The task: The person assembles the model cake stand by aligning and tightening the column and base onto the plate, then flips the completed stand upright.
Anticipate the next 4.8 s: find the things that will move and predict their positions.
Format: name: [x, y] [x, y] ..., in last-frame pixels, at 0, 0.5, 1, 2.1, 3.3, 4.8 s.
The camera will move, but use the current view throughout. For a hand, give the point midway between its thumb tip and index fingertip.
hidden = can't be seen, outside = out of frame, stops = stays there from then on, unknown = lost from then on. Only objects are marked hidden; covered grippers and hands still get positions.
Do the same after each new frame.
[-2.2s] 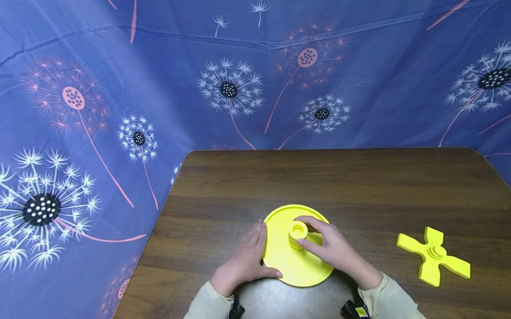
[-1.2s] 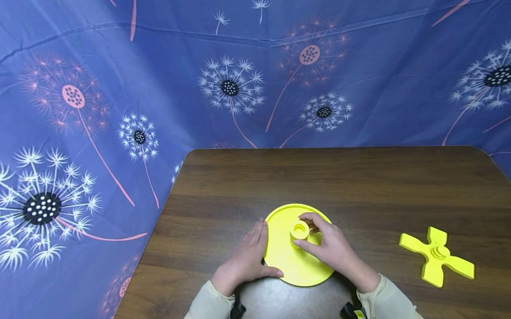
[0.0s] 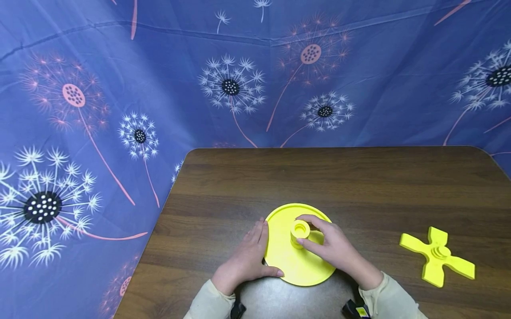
right hand: [302, 233] [303, 233] [302, 230] [303, 235] [302, 233] [468, 259]

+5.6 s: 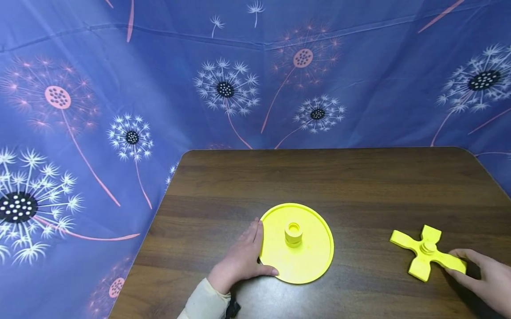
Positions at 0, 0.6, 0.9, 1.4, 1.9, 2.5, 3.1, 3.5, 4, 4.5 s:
yellow cross-shaped base: [427, 252] [423, 244] [407, 233] [354, 225] [323, 224] [295, 225] [282, 222] [285, 223] [288, 225] [291, 227]
right hand: [460, 264] [446, 244] [428, 233] [368, 217] [325, 216] [293, 221] [281, 233] [279, 239] [281, 233] [316, 211]

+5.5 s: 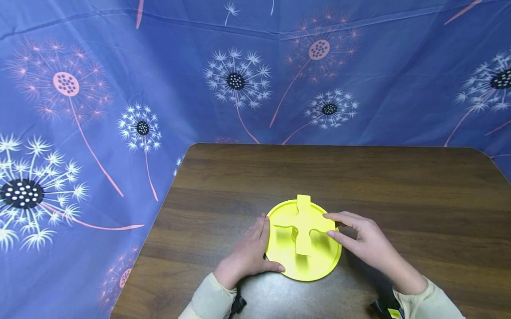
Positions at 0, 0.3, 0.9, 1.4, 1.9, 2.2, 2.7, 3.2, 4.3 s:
right hand: [332, 228] [331, 235] [326, 244] [318, 251] [314, 253] [326, 245] [338, 220] [339, 236] [325, 250]

